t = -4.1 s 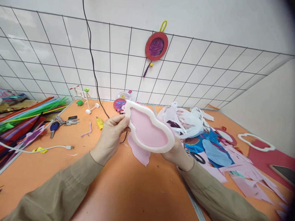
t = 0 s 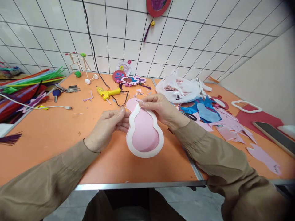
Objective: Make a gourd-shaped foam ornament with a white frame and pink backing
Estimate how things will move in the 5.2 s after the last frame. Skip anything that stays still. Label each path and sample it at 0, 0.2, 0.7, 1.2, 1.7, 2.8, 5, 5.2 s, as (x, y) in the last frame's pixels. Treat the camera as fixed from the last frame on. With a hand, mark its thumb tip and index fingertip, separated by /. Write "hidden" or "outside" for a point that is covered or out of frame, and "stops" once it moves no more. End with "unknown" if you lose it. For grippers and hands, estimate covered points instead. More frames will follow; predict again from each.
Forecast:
white gourd-shaped foam frame with pink backing: (144, 132) (142, 134) (144, 136) (147, 139) (146, 140) (145, 129) (137, 108) (135, 107)
left hand: (130, 108)/(137, 119) (137, 118)/(137, 122) (137, 124)/(133, 125) (138, 128)/(133, 124) (136, 128)/(132, 128) (132, 121)/(125, 119) (125, 112)/(124, 111) (123, 111)/(121, 111)
right hand: (138, 105)/(141, 109) (135, 109)/(139, 113) (135, 112)/(144, 117) (134, 117)/(139, 121) (133, 118)/(139, 122) (141, 113)/(141, 116) unknown

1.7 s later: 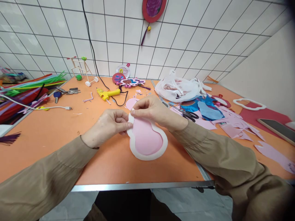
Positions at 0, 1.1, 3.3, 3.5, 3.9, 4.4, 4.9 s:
white gourd-shaped foam frame with pink backing: (146, 136) (144, 124) (136, 104) (133, 102) (132, 104) (133, 105) (136, 107)
black-handled scissors: hidden hidden hidden hidden (170, 105) (156, 125) (153, 129)
left hand: (135, 125)/(131, 125) (131, 116)/(123, 116) (124, 108)/(122, 108) (122, 107)/(120, 108) (124, 108)/(119, 110) (124, 110)/(120, 112) (128, 112)/(124, 111)
right hand: (132, 114)/(138, 118) (140, 108)/(140, 112) unknown

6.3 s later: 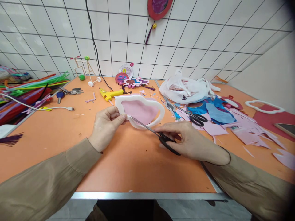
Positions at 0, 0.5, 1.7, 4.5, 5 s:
white gourd-shaped foam frame with pink backing: (141, 111) (142, 111) (144, 112) (142, 104) (143, 105)
black-handled scissors: (157, 133) (156, 133) (154, 134) (148, 122) (149, 123)
left hand: (130, 115)/(129, 115) (131, 114)/(128, 114) (132, 115)/(129, 115) (133, 105)/(132, 105) (134, 107)/(133, 106)
right hand: (160, 141)/(152, 138) (158, 141)/(153, 140) (161, 140)/(154, 143) (154, 129)/(147, 127) (156, 129)/(151, 131)

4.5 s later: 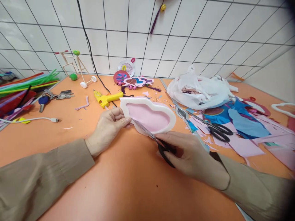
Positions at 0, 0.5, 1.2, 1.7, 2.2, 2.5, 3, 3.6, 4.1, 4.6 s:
white gourd-shaped foam frame with pink backing: (148, 115) (150, 118) (150, 119) (145, 113) (140, 106) (136, 102) (135, 85) (148, 73) (153, 81) (154, 80)
black-handled scissors: (156, 139) (158, 141) (157, 142) (162, 142) (153, 153) (122, 158) (135, 155) (126, 159) (128, 156) (123, 159)
left hand: (136, 118)/(134, 116) (137, 120)/(136, 117) (137, 120)/(135, 120) (133, 116)/(131, 115) (130, 110)/(127, 113) (126, 107)/(122, 110) (124, 91)/(121, 96) (130, 76)/(128, 78) (130, 81)/(135, 82) (136, 93)/(138, 98)
right hand: (165, 149)/(155, 147) (168, 150)/(161, 154) (168, 150)/(159, 152) (165, 153)/(156, 144) (154, 163)/(143, 149) (120, 178)/(114, 157) (132, 183)/(126, 160) (138, 160)/(132, 157) (138, 168)/(137, 161) (167, 66)/(160, 34)

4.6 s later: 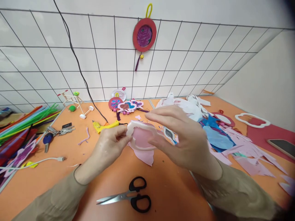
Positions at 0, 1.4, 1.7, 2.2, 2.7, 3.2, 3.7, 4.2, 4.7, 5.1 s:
white gourd-shaped foam frame with pink backing: (143, 135) (148, 149) (146, 147) (148, 150) (136, 122) (131, 113) (130, 112) (127, 112) (126, 112) (128, 115)
black-handled scissors: (128, 196) (128, 196) (128, 196) (128, 196) (128, 196) (124, 193) (119, 197) (135, 159) (143, 136) (144, 136)
left hand: (131, 136)/(133, 140) (138, 145)/(134, 151) (137, 140)/(135, 145) (138, 144)/(137, 144) (119, 121)/(116, 119) (116, 117)/(112, 115) (117, 118)/(112, 117) (115, 116)/(110, 116) (113, 117)/(109, 116) (115, 118)/(112, 117)
right hand: (148, 137)/(142, 123) (139, 126)/(138, 129) (137, 129)/(135, 132) (137, 129)/(135, 131) (139, 194)/(139, 190) (133, 204)/(133, 194) (135, 204)/(124, 199) (143, 172)/(128, 161) (153, 144)/(139, 134) (153, 144)/(140, 134)

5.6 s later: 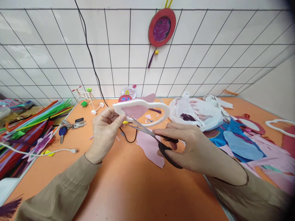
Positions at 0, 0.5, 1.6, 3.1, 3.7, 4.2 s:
black-handled scissors: (154, 136) (154, 136) (150, 135) stops
right hand: (163, 146)/(151, 137) (164, 146)/(152, 139) (159, 146)/(147, 137) (158, 143)/(153, 146) (157, 143)/(154, 148) (158, 144)/(148, 142)

